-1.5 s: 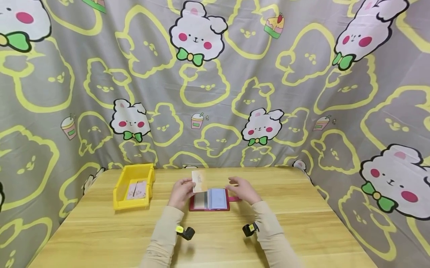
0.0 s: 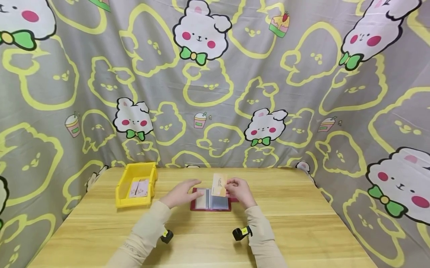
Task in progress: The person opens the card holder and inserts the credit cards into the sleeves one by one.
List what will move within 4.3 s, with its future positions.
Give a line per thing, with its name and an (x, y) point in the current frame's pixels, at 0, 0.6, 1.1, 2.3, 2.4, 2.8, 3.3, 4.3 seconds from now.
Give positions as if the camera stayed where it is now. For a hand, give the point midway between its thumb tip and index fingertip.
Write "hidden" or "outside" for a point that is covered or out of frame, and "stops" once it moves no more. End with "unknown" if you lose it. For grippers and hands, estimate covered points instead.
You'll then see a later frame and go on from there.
cream and orange credit card: (220, 185) (221, 187) (220, 192) (213, 198) (212, 198) (208, 197) (205, 198) (204, 199)
left hand: (202, 188) (197, 201) (197, 203) (196, 203) (197, 203) (196, 202) (197, 202) (184, 193)
right hand: (225, 187) (226, 189) (224, 193) (217, 199) (217, 199) (214, 200) (211, 200) (235, 195)

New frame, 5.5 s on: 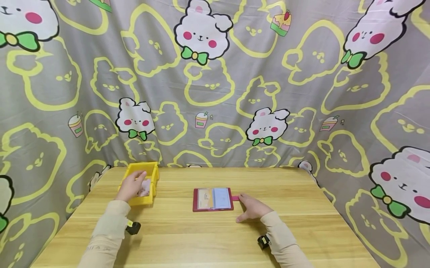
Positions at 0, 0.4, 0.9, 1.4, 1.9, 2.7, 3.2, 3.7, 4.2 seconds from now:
pink floral credit card: (146, 188) (146, 188) (146, 188) (146, 188) (147, 187) (147, 187) (145, 181) (143, 169) (166, 169)
left hand: (143, 172) (139, 177) (138, 179) (138, 178) (140, 179) (142, 183) (136, 180) (135, 167) (159, 167)

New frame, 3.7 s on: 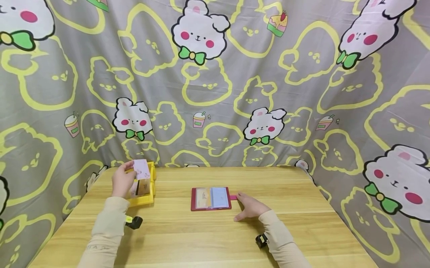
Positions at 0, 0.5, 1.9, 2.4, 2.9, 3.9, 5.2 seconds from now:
pink floral credit card: (141, 169) (164, 169) (206, 195) (206, 196) (205, 196) (209, 197) (218, 197)
left hand: (132, 167) (157, 167) (202, 194) (202, 195) (201, 196) (205, 194) (217, 197)

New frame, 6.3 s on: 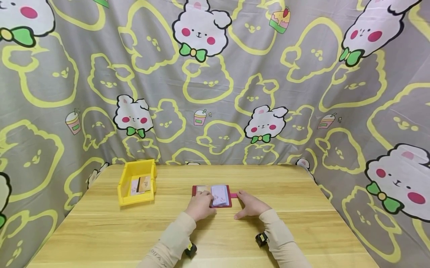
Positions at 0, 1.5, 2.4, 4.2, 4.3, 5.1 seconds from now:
pink floral credit card: (219, 195) (207, 192) (203, 196) stops
left hand: (215, 207) (203, 193) (181, 191) (134, 173) stops

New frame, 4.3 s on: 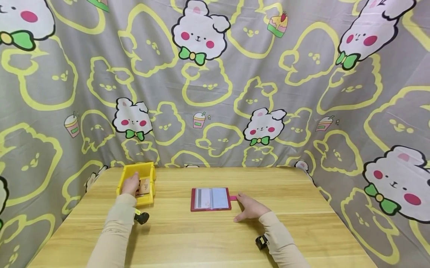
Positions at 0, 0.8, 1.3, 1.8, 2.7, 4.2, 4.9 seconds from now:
cream and orange credit card: (144, 186) (144, 186) (145, 186) (145, 185) (144, 184) (148, 164) (186, 174)
left hand: (132, 176) (135, 176) (135, 176) (134, 176) (134, 176) (141, 164) (180, 174)

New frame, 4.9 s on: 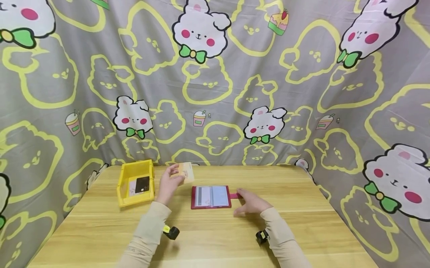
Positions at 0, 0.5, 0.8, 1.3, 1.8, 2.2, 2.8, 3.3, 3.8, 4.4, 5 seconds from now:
cream and orange credit card: (186, 173) (201, 181) (208, 186) (213, 191) (214, 191) (219, 187) (224, 186) (224, 186) (225, 186) (219, 189) (218, 191)
left hand: (181, 172) (196, 181) (203, 185) (209, 189) (210, 189) (199, 181) (192, 195) (197, 202) stops
right hand: (236, 202) (228, 186) (222, 185) (220, 190) (220, 189) (225, 187) (231, 185) (231, 185) (231, 186) (225, 188) (223, 192)

